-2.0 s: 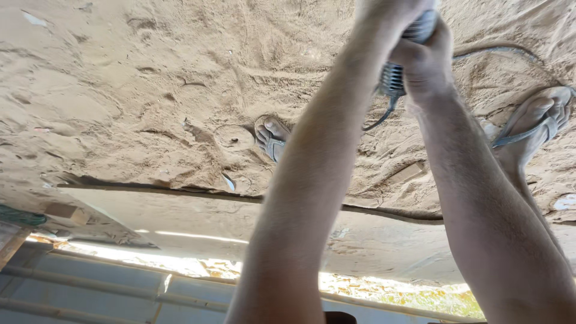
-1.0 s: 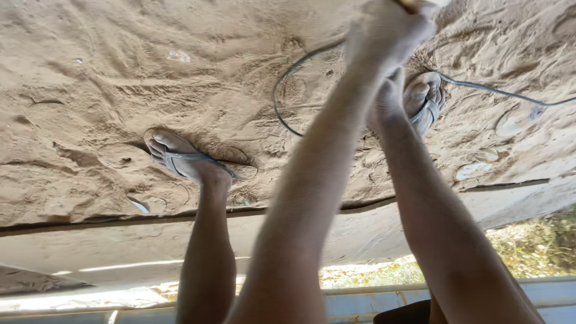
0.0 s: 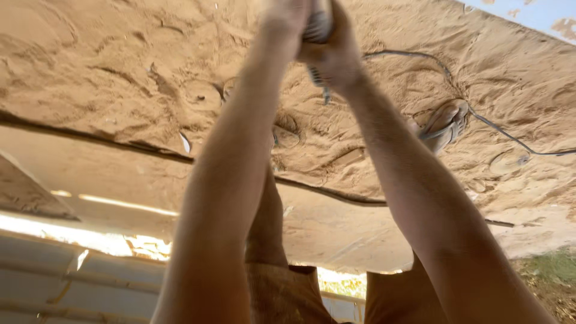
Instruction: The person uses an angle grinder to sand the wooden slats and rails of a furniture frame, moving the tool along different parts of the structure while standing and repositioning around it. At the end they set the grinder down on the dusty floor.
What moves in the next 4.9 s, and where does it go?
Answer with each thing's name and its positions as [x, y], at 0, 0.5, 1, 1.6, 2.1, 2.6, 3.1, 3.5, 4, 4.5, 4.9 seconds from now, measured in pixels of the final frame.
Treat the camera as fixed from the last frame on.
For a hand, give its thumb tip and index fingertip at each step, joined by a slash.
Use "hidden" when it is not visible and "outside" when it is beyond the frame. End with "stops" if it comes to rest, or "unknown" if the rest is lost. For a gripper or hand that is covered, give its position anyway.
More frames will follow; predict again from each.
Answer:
corded angle grinder: [317, 25] [379, 41] [292, 31] [411, 61] [277, 57] [450, 93] [295, 113] [320, 96] [467, 115] [210, 267] [457, 173]
left hand: [324, 10]/outside [416, 17]/[407, 5] [297, 6]/outside [462, 34]/[458, 9] [270, 24]/[256, 17] [497, 76]/[483, 54] [322, 83]/[304, 72] [318, 46]/[305, 44] [533, 95]/[529, 47] [216, 290]/[201, 215] [537, 152]/[502, 104]
right hand: [292, 45]/[303, 13] [350, 59]/[358, 40] [270, 77]/[290, 20] [366, 68]/[376, 52] [239, 112]/[258, 47] [404, 113]/[414, 81] [267, 163]/[277, 114] [287, 175]/[311, 105] [393, 140]/[411, 110] outside/[226, 235] [383, 265]/[405, 190]

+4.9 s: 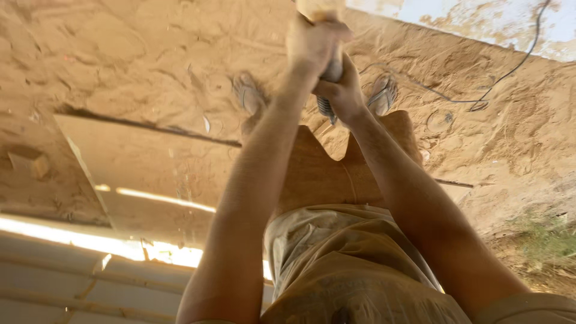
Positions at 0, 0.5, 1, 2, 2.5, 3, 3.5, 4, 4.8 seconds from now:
corded angle grinder: [328, 43] [317, 23] [235, 36] [271, 21] [236, 25] [270, 23] [296, 27] [391, 42] [246, 83]
left hand: [347, 31]/[337, 20] [339, 20]/[324, 11] [259, 33]/[251, 25] [305, 28]/[287, 23] [267, 15]/[247, 2] [306, 20]/[290, 11] [330, 35]/[304, 23] [418, 54]/[397, 38] [291, 90]/[268, 62]
right hand: [309, 81]/[316, 58] [294, 70]/[300, 53] [248, 109]/[252, 74] [276, 100]/[281, 73] [262, 117]/[265, 74] [285, 116]/[286, 84] [285, 119]/[289, 89] [364, 125]/[365, 97] [277, 169]/[263, 119]

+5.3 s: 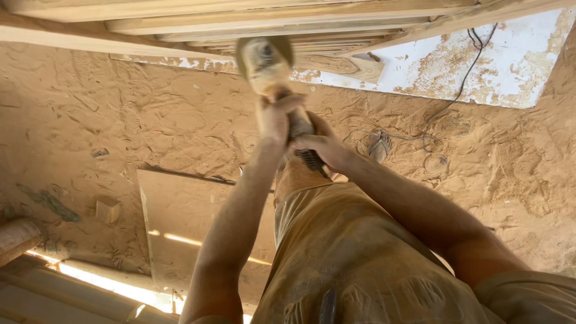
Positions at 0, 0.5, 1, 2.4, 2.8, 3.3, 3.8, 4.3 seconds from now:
corded angle grinder: [280, 95] [362, 92] [241, 125] [200, 156] [251, 121] [412, 103] [168, 181] [234, 153]
left hand: [304, 99]/[293, 91] [378, 110]/[361, 92] [266, 125]/[256, 113] [217, 164]/[216, 129] [273, 127]/[273, 91] [434, 122]/[424, 97] [181, 190]/[186, 144] [249, 138]/[268, 91]
right hand: [294, 144]/[289, 123] [342, 142]/[337, 126] [267, 170]/[258, 137] [239, 217]/[225, 154] [273, 189]/[264, 147] [389, 182]/[360, 155] [208, 258]/[196, 182] [262, 255]/[239, 178]

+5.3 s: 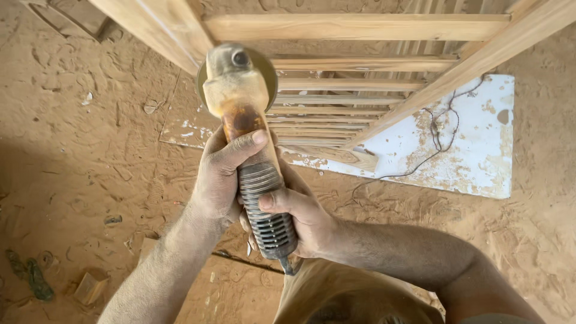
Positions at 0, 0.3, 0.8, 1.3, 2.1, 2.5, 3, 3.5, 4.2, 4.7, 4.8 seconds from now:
corded angle grinder: [247, 135] [254, 84] [445, 83] [274, 90] [408, 38] [454, 22] outside outside outside [441, 184] [443, 180]
left hand: [259, 128]/[260, 113] [262, 55]/[275, 66] [475, 71]/[443, 90] [292, 86]/[295, 95] outside/[412, 4] outside/[449, 10] outside outside outside [452, 195]/[443, 184] [452, 184]/[443, 175]
right hand: [264, 194]/[244, 159] [271, 132]/[251, 131] [468, 137]/[411, 124] [291, 152]/[262, 138] [461, 78]/[377, 67] [462, 72]/[397, 61] unknown

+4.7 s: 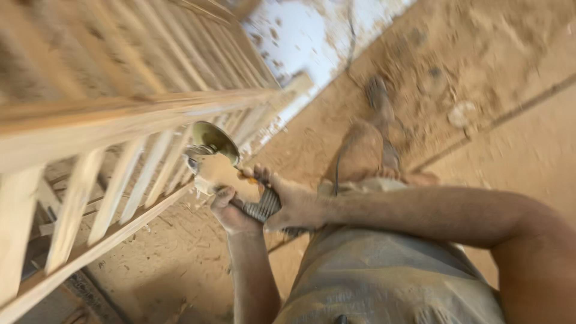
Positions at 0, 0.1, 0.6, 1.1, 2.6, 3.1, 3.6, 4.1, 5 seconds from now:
corded angle grinder: [229, 178] [247, 153] [232, 62] outside [149, 77] [165, 78] [173, 77] [180, 12] outside
left hand: [230, 190]/[237, 169] [245, 158]/[250, 140] [231, 60]/[235, 54] outside [115, 45]/[138, 69] [138, 51]/[155, 67] [148, 48]/[160, 60] outside outside
right hand: [271, 229]/[263, 176] [307, 200]/[293, 161] [396, 56]/[390, 35] outside [152, 51]/[122, 74] [156, 52]/[137, 77] [156, 44]/[145, 67] outside outside

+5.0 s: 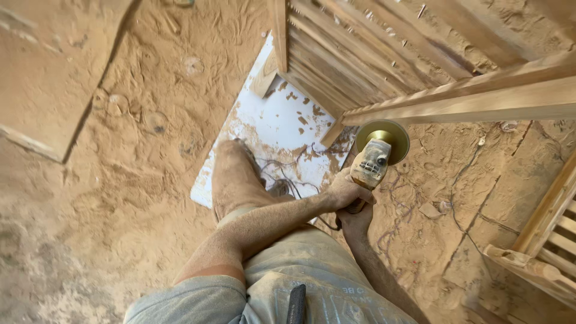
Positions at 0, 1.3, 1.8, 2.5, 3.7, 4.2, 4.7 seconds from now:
corded angle grinder: [369, 169] [333, 100] [363, 122] [363, 125] [385, 116] [397, 109] [408, 101]
left hand: [372, 200]/[369, 182] [345, 111]/[339, 108] [370, 136]/[361, 129] [368, 143]/[362, 127] [386, 137]/[382, 120] [404, 128]/[405, 117] [422, 116]/[414, 112]
right hand: [342, 202]/[353, 196] [317, 128]/[322, 123] [342, 137]/[346, 133] [334, 151]/[338, 139] [347, 147]/[355, 125] [354, 131]/[366, 118] [367, 115]/[369, 109]

